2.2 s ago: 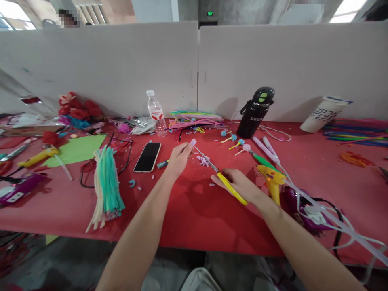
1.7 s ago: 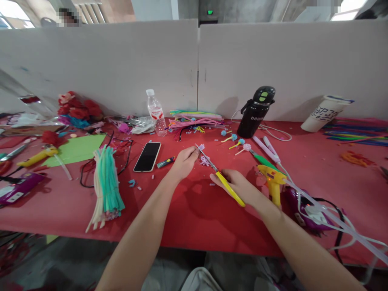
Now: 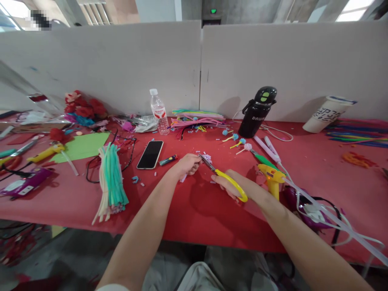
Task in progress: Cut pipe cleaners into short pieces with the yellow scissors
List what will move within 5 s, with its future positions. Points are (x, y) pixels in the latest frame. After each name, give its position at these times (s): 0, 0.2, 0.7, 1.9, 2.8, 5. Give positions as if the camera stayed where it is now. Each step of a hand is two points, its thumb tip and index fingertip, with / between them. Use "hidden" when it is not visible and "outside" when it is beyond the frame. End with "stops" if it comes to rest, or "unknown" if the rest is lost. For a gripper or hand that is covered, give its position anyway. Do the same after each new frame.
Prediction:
yellow-handled scissors: (218, 172) (219, 173) (227, 161) (225, 167) (219, 174) hidden
bunch of lilac pipe cleaners: (192, 167) (192, 167) (198, 166) (190, 144) (198, 150) (198, 160)
left hand: (203, 158)/(200, 163) (204, 158)/(201, 164) (209, 158)/(206, 165) (193, 143)/(193, 150) (201, 151)/(200, 159) (203, 160)/(201, 168)
right hand: (210, 178)/(225, 191) (210, 178)/(227, 190) (215, 166)/(223, 178) (217, 171)/(228, 175) (212, 177)/(226, 184) unknown

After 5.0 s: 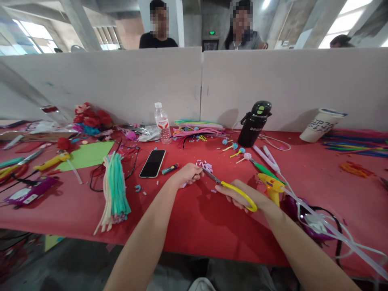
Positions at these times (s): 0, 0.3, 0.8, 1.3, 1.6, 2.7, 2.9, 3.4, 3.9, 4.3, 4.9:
yellow-handled scissors: hidden (231, 169) (234, 167) (233, 167) (220, 181) (218, 181) (219, 182) (223, 183) (220, 182) (228, 171) (234, 168)
bunch of lilac pipe cleaners: (199, 169) (210, 176) (214, 175) (204, 164) (192, 152) (200, 156) (200, 156) (203, 164) (202, 167) (209, 172) (217, 179)
left hand: (204, 169)/(202, 176) (216, 177)/(215, 182) (218, 180)/(221, 173) (207, 163)/(205, 171) (193, 152)/(193, 160) (200, 158)/(198, 166) (200, 159)/(200, 166) (206, 164)/(205, 172) (206, 166)/(203, 173) (213, 174)/(212, 181) (220, 184)/(219, 190)

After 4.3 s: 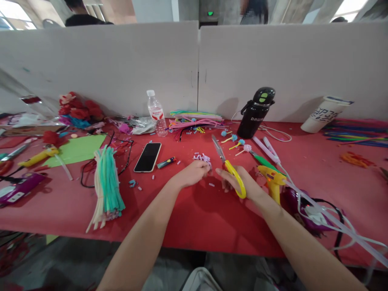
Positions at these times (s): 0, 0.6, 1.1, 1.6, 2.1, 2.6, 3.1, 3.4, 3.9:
yellow-handled scissors: (227, 164) (234, 161) (232, 163) (220, 175) (219, 177) (218, 175) (216, 175) (217, 175) (230, 163)
bunch of lilac pipe cleaners: (207, 166) (216, 173) (200, 150) (196, 146) (201, 153) (198, 159) (196, 160) (197, 161) (211, 172)
left hand: (212, 168)/(211, 175) (218, 178)/(218, 184) (200, 152)/(200, 160) (195, 149)/(196, 156) (201, 155)/(200, 163) (201, 160)/(198, 166) (202, 160)/(198, 165) (202, 161)/(197, 166) (213, 176)/(212, 180)
right hand: (217, 173)/(226, 184) (218, 171)/(227, 172) (221, 170)/(234, 177) (214, 183)/(226, 186) (215, 184)/(227, 191) (212, 184)/(231, 189) (211, 184)/(229, 188) (211, 184)/(229, 189) (213, 173)/(222, 175)

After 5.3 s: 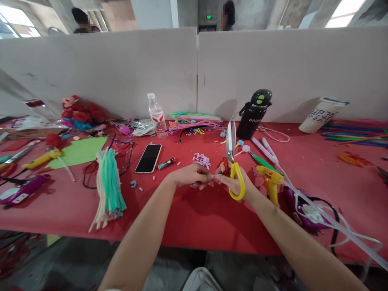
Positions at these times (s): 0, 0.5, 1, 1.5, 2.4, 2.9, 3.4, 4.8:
yellow-handled scissors: (233, 162) (226, 167) (218, 173) (217, 175) (215, 175) (225, 165) stops
bunch of lilac pipe cleaners: (213, 176) (193, 149) (193, 145) (200, 151) (200, 162) (205, 164) (213, 180) (212, 180)
left hand: (214, 179)/(214, 186) (194, 150)/(197, 156) (192, 147)/(194, 154) (198, 153)/(199, 161) (201, 163)/(200, 168) (208, 163)/(207, 172) (215, 184)/(210, 191) (210, 188)/(211, 191)
right hand: (216, 175)/(223, 172) (216, 173)/(224, 176) (213, 181)/(224, 182) (212, 181)/(223, 184) (210, 183)/(225, 192) (213, 175)/(222, 187) (214, 177)/(218, 180) (212, 182)/(216, 180)

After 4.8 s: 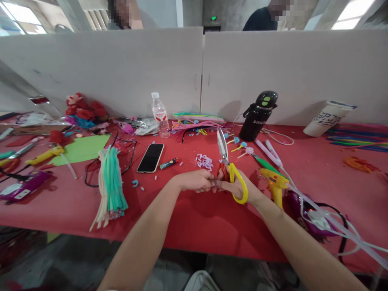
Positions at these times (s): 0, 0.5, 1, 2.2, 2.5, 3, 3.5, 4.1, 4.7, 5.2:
yellow-handled scissors: (230, 166) (233, 164) (232, 164) (221, 176) (220, 177) (221, 179) (219, 177) (217, 177) (228, 166) (234, 164)
bunch of lilac pipe cleaners: (215, 182) (217, 180) (216, 180) (204, 155) (201, 149) (203, 155) (201, 163) (200, 163) (208, 166) (217, 181)
left hand: (213, 190)/(214, 192) (222, 183)/(217, 191) (222, 182)/(217, 191) unknown
right hand: (216, 184)/(220, 182) (219, 181)/(221, 180) (218, 181)/(221, 179) (215, 187)/(227, 186) (215, 186)/(226, 186) (216, 186)/(230, 194) (214, 182)/(227, 196) (212, 185)/(225, 196) (217, 178)/(227, 186) (219, 181)/(223, 180)

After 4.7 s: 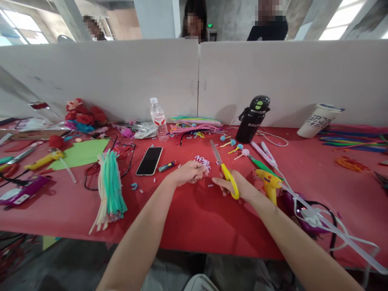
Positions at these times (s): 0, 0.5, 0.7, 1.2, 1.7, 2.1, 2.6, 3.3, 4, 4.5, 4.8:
yellow-handled scissors: (224, 167) (229, 165) (228, 166) (236, 161) (218, 177) (217, 177) (218, 177) (218, 178) (221, 172) (224, 169) (229, 165)
bunch of lilac pipe cleaners: (205, 168) (213, 182) (214, 182) (206, 163) (193, 147) (195, 148) (202, 152) (200, 160) hidden hidden hidden
left hand: (209, 167)/(206, 176) (218, 182)/(214, 193) (217, 182)/(214, 193) (208, 164)/(205, 172) (191, 148)/(193, 155) (194, 150)/(196, 156) (200, 154)/(198, 165) (204, 163)/(200, 172) (200, 165)/(199, 171) (182, 157)/(178, 163) (154, 171)/(153, 172)
right hand: (213, 179)/(224, 187) (215, 183)/(220, 181) (216, 183)/(220, 181) (220, 172)/(227, 178) (213, 186)/(222, 190) (212, 187)/(218, 189) (212, 185)/(219, 190) (214, 183)/(223, 200) (215, 174)/(223, 189) (221, 175)/(232, 180) (229, 169)/(235, 173)

